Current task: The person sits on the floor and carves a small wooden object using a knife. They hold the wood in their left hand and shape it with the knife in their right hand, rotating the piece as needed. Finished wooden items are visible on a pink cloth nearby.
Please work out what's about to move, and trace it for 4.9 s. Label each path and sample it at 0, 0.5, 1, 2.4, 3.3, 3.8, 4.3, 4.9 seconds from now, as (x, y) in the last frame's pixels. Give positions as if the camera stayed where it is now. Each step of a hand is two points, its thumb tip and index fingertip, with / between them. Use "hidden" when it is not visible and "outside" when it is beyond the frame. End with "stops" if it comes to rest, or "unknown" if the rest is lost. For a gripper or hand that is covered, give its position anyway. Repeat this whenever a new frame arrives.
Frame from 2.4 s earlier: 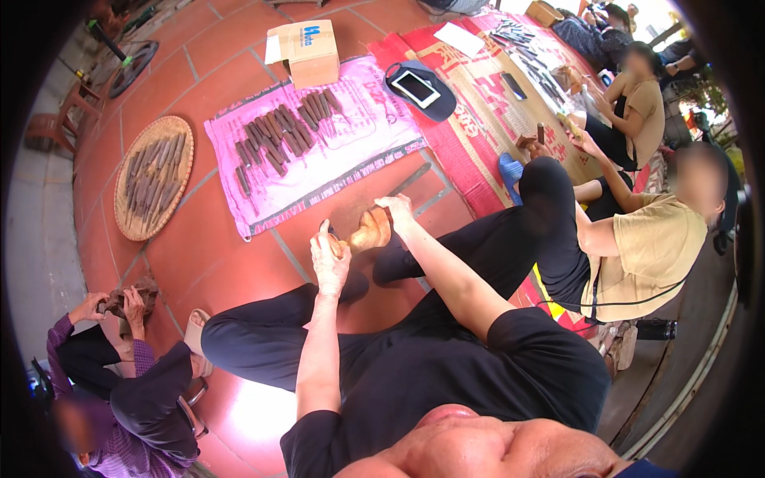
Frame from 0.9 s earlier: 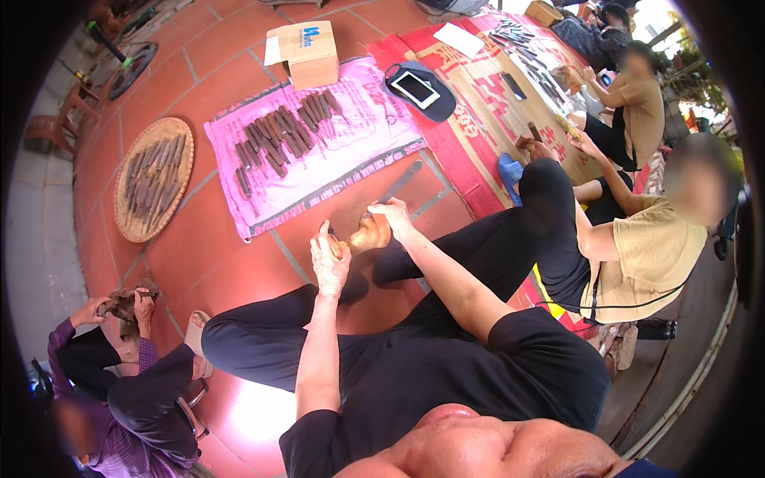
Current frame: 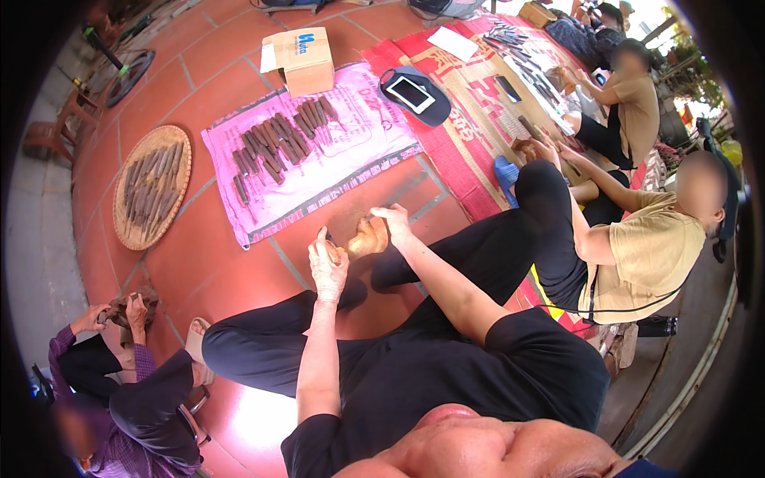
carved wooden figurine: (361, 243) (361, 244) (360, 243) (353, 244) (343, 247) (345, 241) stops
flat metal carving knife: (398, 196) (406, 197) (397, 195) (399, 195) (382, 197) (387, 196) (409, 194) (392, 197)
left hand: (341, 254)/(324, 230) (341, 256)/(324, 230) (342, 254)/(325, 229) (338, 258)/(342, 227) (333, 260)/(294, 243) (340, 253)/(305, 228) stops
right hand: (375, 209)/(380, 209) (379, 212)/(385, 211) (374, 216)/(377, 213) (376, 215)/(378, 213) (367, 226)/(368, 225) (373, 226)/(374, 221) (384, 214)/(388, 213) (369, 222)/(372, 220)

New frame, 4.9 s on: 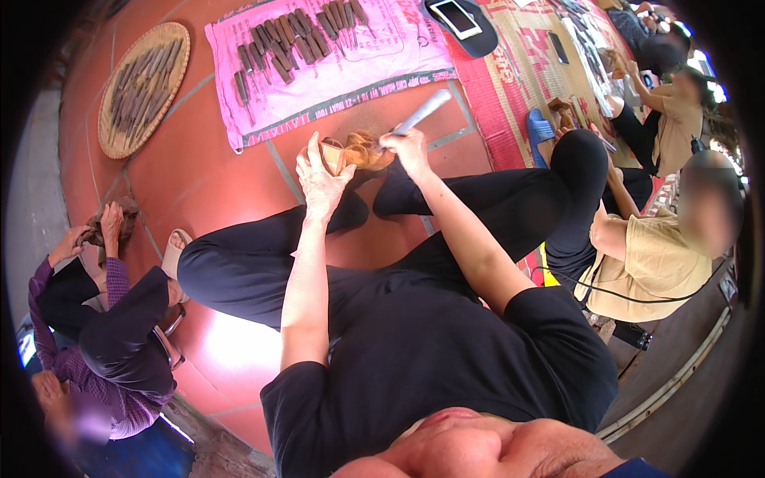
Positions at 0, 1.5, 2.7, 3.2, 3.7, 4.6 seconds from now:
carved wooden figurine: (355, 154) (360, 147) (353, 150) (365, 141) (353, 148) (352, 149)
flat metal carving knife: (416, 117) (491, 112) (490, 117) (488, 115) (484, 116) (463, 113)
left hand: (352, 169)/(316, 134) (348, 191)/(282, 136) (358, 218)/(270, 152) unknown
right hand: (386, 139)/(389, 137) (455, 127)/(459, 125) (464, 129)/(470, 127) (464, 125)/(472, 126) (463, 126)/(468, 122) (432, 127)/(435, 120)

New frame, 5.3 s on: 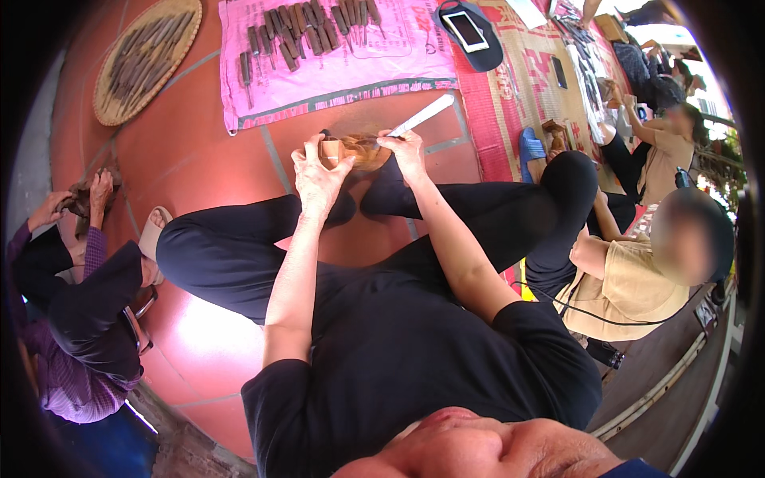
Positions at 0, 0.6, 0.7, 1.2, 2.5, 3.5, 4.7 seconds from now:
flat metal carving knife: (417, 118) (421, 117) (420, 118) (408, 115) (402, 101) (394, 98) (373, 105)
right hand: (381, 140)/(382, 134) (384, 135)/(386, 131) (383, 136)/(385, 134) (384, 137)/(387, 137) (374, 132)/(378, 126) (367, 129)/(370, 126) (361, 135)/(364, 128)

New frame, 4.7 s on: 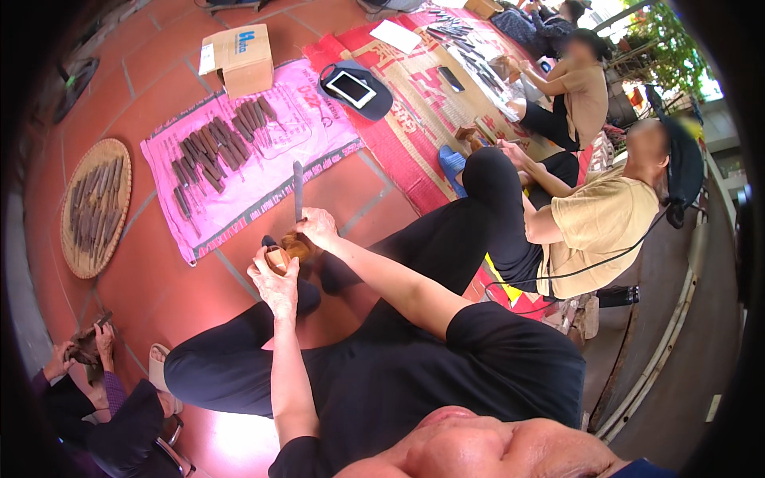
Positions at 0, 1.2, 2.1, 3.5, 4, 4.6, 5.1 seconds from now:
flat metal carving knife: (298, 196) (314, 185) (312, 189) (327, 186) (328, 190) (321, 184) (320, 184)
right hand: (298, 226)/(299, 219) (307, 219)/(310, 217) (306, 222)/(307, 219) (313, 214)/(315, 213) (309, 218)/(312, 218) stops

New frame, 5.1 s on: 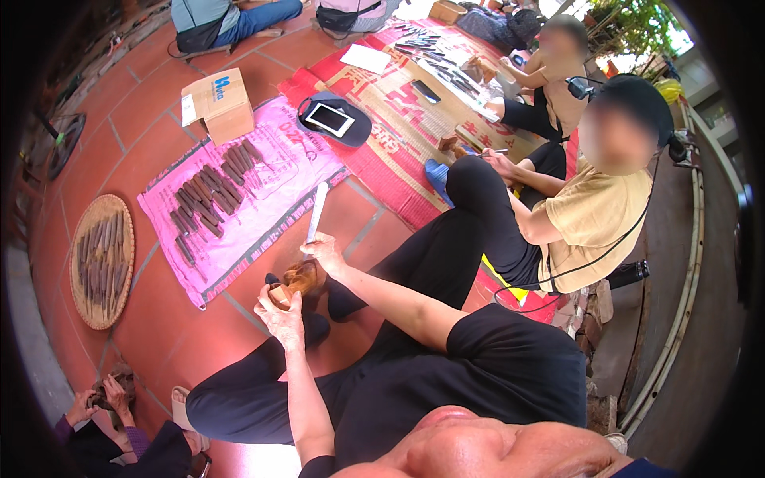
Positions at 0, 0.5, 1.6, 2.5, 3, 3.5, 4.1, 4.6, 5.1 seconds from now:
flat metal carving knife: (314, 217) (305, 225) (308, 222) (299, 224) (308, 218) (310, 220) (336, 231) stops
right hand: (304, 250)/(307, 249) (303, 254)/(305, 252) (302, 252)/(307, 252) (300, 256)/(306, 254) (301, 252)/(308, 251) (303, 247)/(309, 247) (312, 255)/(317, 254) (313, 264)/(314, 258) (312, 264)/(315, 262)

